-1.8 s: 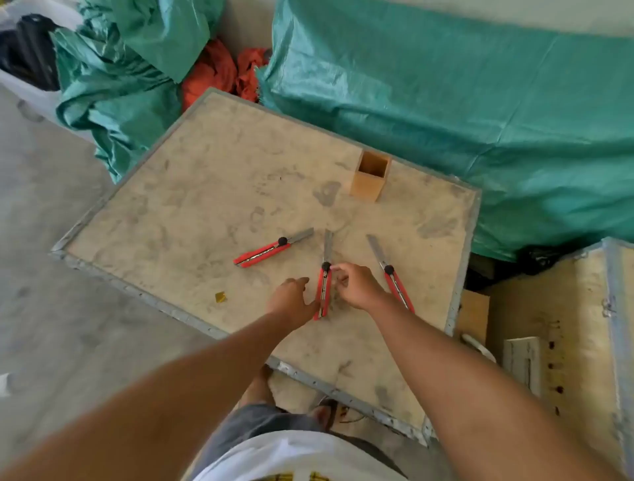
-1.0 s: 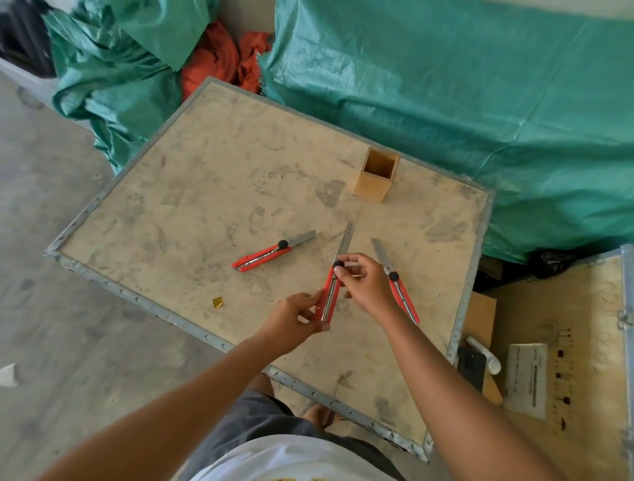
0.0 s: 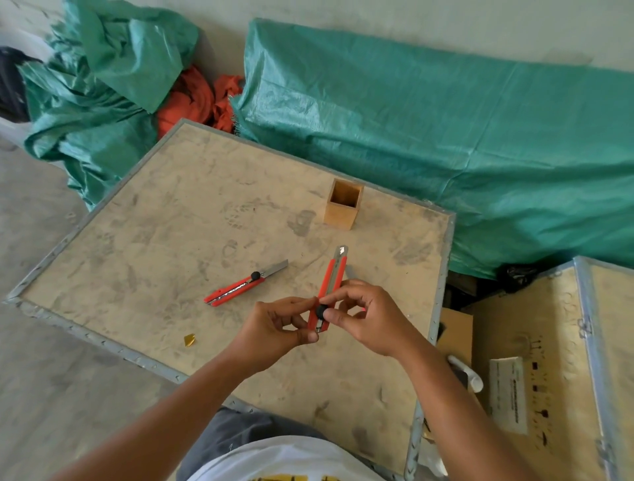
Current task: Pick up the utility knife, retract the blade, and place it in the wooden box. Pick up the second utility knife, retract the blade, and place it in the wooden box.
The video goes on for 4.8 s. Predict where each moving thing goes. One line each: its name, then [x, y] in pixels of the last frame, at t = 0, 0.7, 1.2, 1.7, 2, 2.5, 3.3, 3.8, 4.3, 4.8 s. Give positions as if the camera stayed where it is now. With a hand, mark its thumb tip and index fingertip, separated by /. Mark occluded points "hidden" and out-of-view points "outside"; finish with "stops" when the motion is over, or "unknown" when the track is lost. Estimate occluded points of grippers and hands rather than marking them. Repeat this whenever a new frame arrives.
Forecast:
red utility knife: [330, 288] [329, 286] [355, 219] [366, 183] [354, 194] stops
red utility knife: [239, 287] [239, 287] [239, 287] [239, 287] [239, 287] [239, 287] [236, 287] [238, 271] [293, 271] [344, 269]
left hand: [317, 337]/[319, 300] [313, 340]/[319, 300] [328, 254]/[334, 230] [331, 204]/[329, 181] [329, 203]/[330, 186] [313, 219]/[309, 206] [223, 305]/[225, 296] [229, 291]/[228, 274] [278, 309]/[281, 280] [325, 312]/[330, 284]
right hand: [324, 312]/[321, 302] [318, 313]/[327, 309] [354, 226]/[355, 210] [368, 187]/[365, 175] [359, 195]/[357, 185] [344, 218]/[343, 208] [253, 281]/[256, 273] [259, 255]/[263, 250] [301, 257]/[298, 246] [332, 292]/[337, 283]

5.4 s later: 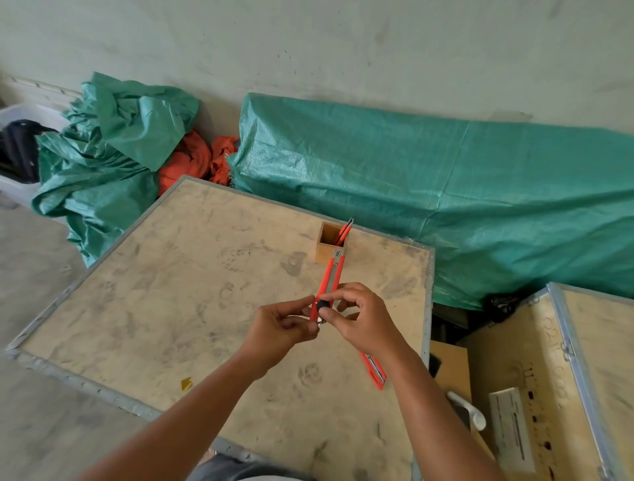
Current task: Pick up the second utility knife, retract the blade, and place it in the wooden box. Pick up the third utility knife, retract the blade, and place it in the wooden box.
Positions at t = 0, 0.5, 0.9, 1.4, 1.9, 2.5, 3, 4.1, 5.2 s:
red utility knife: [329, 286] [342, 250] [350, 216] [339, 224] [335, 232] stops
red utility knife: [371, 364] [371, 364] [371, 364] [371, 364] [371, 364] [371, 364] [367, 363] [281, 316] [301, 283]
left hand: [315, 330]/[318, 300] [323, 285]/[329, 259] [334, 245]/[335, 225] [325, 247]/[322, 231] [328, 247]/[320, 231] [361, 353]/[347, 338] [370, 379]/[367, 365] [260, 336]/[273, 316] [286, 309]/[296, 285]
right hand: [321, 311]/[321, 298] [342, 257]/[340, 244] [347, 225]/[348, 212] [341, 233]/[337, 220] [348, 240]/[344, 227] [372, 319]/[365, 309] [364, 346]/[357, 338] [276, 330]/[272, 315] [291, 311]/[297, 300]

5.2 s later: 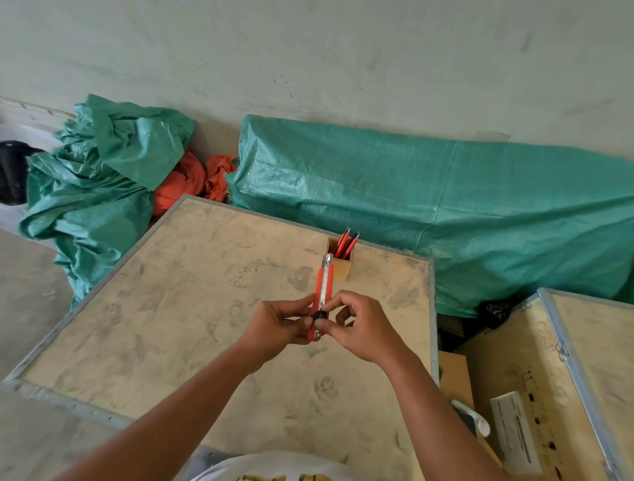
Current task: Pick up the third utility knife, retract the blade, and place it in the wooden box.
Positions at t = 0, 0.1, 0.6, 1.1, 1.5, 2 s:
red utility knife: [322, 296] [326, 294] [338, 281] [364, 237] [352, 247] [351, 245]
left hand: [311, 321]/[320, 298] [315, 319]/[324, 295] [325, 299]/[338, 278] [340, 257]/[343, 244] [339, 260]/[332, 245] [343, 257]/[338, 239]
right hand: [317, 323]/[322, 312] [319, 319]/[326, 309] [343, 284]/[341, 277] [365, 242]/[363, 231] [353, 252]/[349, 246] [353, 255]/[352, 242]

